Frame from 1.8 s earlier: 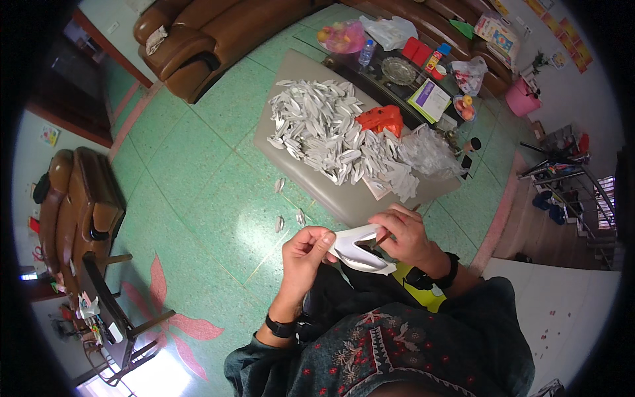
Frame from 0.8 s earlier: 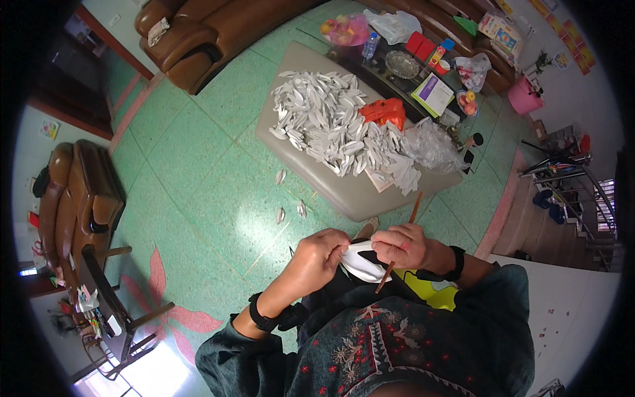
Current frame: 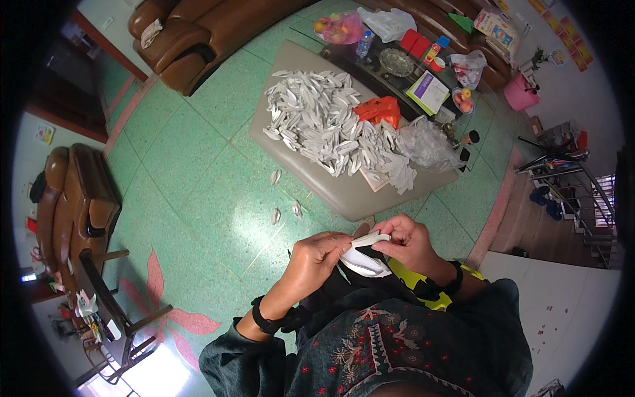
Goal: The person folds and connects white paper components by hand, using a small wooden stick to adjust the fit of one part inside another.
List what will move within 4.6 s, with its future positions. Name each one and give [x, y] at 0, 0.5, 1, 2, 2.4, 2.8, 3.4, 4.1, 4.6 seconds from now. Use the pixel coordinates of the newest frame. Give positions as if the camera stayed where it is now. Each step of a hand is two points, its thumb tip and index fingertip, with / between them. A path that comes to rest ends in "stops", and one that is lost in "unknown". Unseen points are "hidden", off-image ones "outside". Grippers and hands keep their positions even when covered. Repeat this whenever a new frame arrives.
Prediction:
white V-shaped piece: [363, 257] [364, 238] [360, 234] [354, 234] [361, 243] [362, 250] [355, 260] [356, 250] [353, 255]
small wooden stick: [398, 243] [400, 241] [398, 236] hidden hidden hidden hidden hidden [382, 241]
left hand: [345, 245]/[349, 237] [344, 245]/[351, 230] [340, 235]/[343, 226] [332, 228]/[332, 223] [342, 237]/[345, 229] [347, 235]/[348, 230] [356, 237]/[357, 231] [362, 237]/[360, 236] [351, 228]/[339, 225]
right hand: [376, 244]/[381, 234] [379, 228]/[375, 225] [375, 231]/[373, 225] [375, 228]/[379, 214] [377, 229]/[382, 221] [381, 232]/[387, 227] [376, 235]/[378, 229] [376, 234]/[380, 233] [374, 237]/[378, 234]

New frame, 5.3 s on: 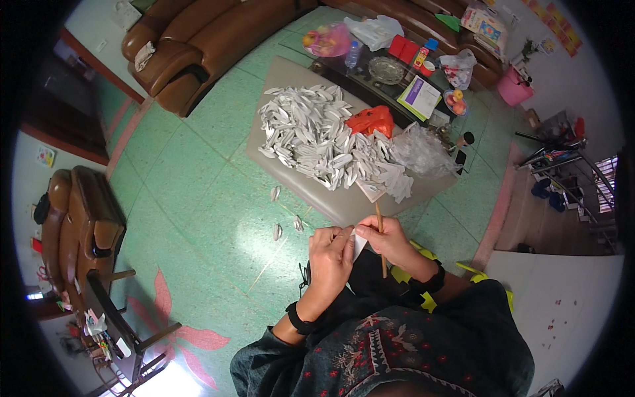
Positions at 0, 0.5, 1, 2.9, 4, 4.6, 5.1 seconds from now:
white V-shaped piece: [358, 244] [367, 242] [364, 245] [352, 266] [354, 270] [356, 276] [352, 275]
small wooden stick: [381, 239] [403, 236] hidden [386, 253] [388, 266] [378, 270] [373, 273]
left hand: [350, 238]/[350, 226] [340, 244]/[339, 235] [356, 244]/[355, 236] [349, 254]/[346, 246] [343, 259]/[342, 251] [350, 260]/[342, 250] [340, 250]/[337, 243]
right hand: [360, 227]/[358, 231] [381, 226]/[379, 226] [370, 236]/[368, 231] [362, 249]/[362, 244] [365, 256]/[365, 252] [362, 254]/[363, 248] [356, 257]/[355, 246]

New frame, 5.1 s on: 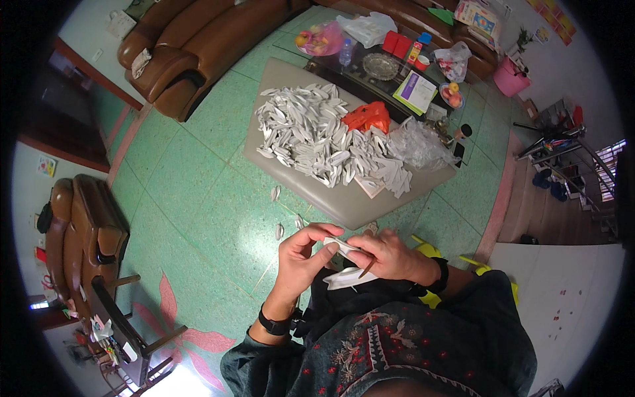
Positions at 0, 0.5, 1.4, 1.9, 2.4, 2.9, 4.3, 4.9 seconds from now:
white V-shaped piece: [347, 268] [349, 267] [360, 234] [359, 239] [353, 234] [353, 217] [370, 220] [374, 222]
small wooden stick: [369, 266] [367, 259] [376, 234] [381, 220] hidden hidden hidden hidden
left hand: [335, 244]/[331, 236] [338, 238]/[333, 232] [333, 247]/[336, 243] [345, 238]/[341, 243] [342, 229]/[354, 230] [349, 227]/[349, 227] [368, 227]/[365, 224] [369, 229]/[366, 229]
right hand: [352, 250]/[350, 238] [350, 245]/[350, 237] [363, 214]/[363, 212] [357, 216]/[353, 216] [363, 224]/[363, 217] [373, 220]/[379, 212] [376, 224]/[381, 223] [380, 224]/[387, 222]

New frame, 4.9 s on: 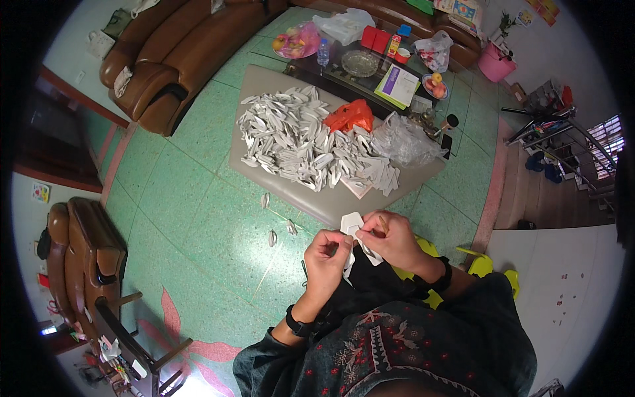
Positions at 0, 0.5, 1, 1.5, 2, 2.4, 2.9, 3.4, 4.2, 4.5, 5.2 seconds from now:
white V-shaped piece: [354, 230] [357, 230] [348, 244] [338, 235] [336, 235] [335, 241] [331, 237] [329, 247] [316, 236] [314, 233] [309, 227]
small wooden stick: hidden [373, 225] [379, 221] [383, 250] [377, 239] [377, 245] [363, 231] [360, 225] [357, 237] [356, 237] [367, 245]
left hand: [349, 238]/[346, 238] [352, 234]/[345, 232] [348, 240]/[353, 233] [339, 230]/[343, 227] [335, 230]/[339, 225] [341, 241]/[344, 238] [334, 232]/[336, 235] [320, 232]/[333, 238] [328, 235]/[331, 235] [327, 236]/[330, 234] [323, 230]/[324, 230]
right hand: [360, 232]/[368, 229] [360, 228]/[367, 222] [356, 230]/[354, 227] [364, 246]/[362, 252] [359, 246]/[356, 250] [356, 241]/[354, 245] [347, 236]/[349, 235] [343, 243]/[349, 246] [341, 242]/[344, 240] [338, 243]/[345, 242] [339, 242]/[334, 236]

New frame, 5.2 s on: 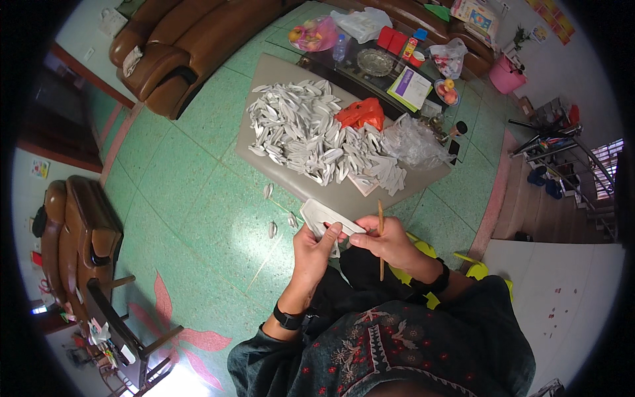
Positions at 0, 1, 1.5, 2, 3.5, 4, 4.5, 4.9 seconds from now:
white V-shaped piece: [323, 218] [347, 222] [362, 240] [367, 224] [371, 220] [374, 217] [370, 218] [363, 218]
small wooden stick: [381, 240] [376, 226] [373, 224] [389, 230] [386, 226] [395, 215] [389, 216] [387, 219]
left hand: [338, 223]/[339, 223] [341, 233]/[353, 228] [354, 250]/[360, 252] [351, 243]/[350, 233] [360, 228]/[356, 226] [354, 231]/[350, 230] stops
right hand: [353, 236]/[348, 230] [363, 232]/[364, 234] [358, 237]/[358, 235] [367, 219]/[363, 220] [368, 214]/[364, 219] [372, 211]/[369, 218] [362, 215]/[360, 217] [364, 210]/[368, 208]

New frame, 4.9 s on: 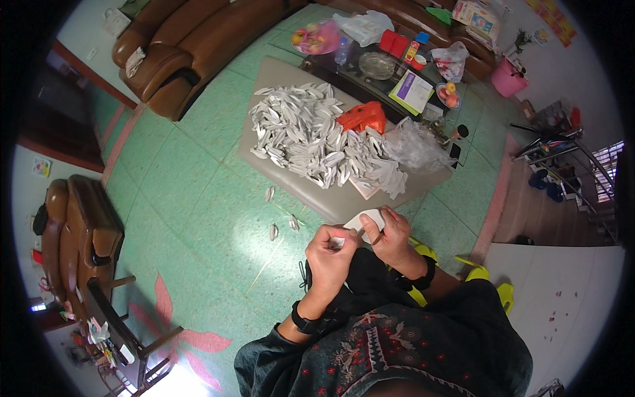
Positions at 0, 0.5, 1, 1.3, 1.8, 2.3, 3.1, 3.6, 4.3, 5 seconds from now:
white V-shaped piece: [365, 221] [373, 219] [373, 214] [372, 216] [371, 214] [332, 200] [329, 195] [319, 195] [326, 205] [321, 207]
small wooden stick: [388, 222] [386, 226] [396, 212] [395, 214] [388, 215] [384, 244] [375, 233] [370, 230] [362, 241] [354, 251]
left hand: [354, 230]/[347, 234] [355, 231]/[350, 232] [351, 230]/[347, 230] [349, 228]/[344, 231] [351, 232]/[346, 231] [342, 218]/[339, 210] [336, 211]/[332, 203] [334, 210]/[330, 200] [326, 228]/[329, 228] [320, 243]/[321, 234]
right hand: [366, 214]/[370, 212] [364, 217]/[361, 215] [372, 207]/[370, 210] [371, 208]/[368, 211] [361, 220]/[359, 216] [367, 219]/[365, 218] [353, 222]/[353, 220] [349, 224]/[349, 222] [335, 232]/[340, 229] [332, 238]/[330, 237]

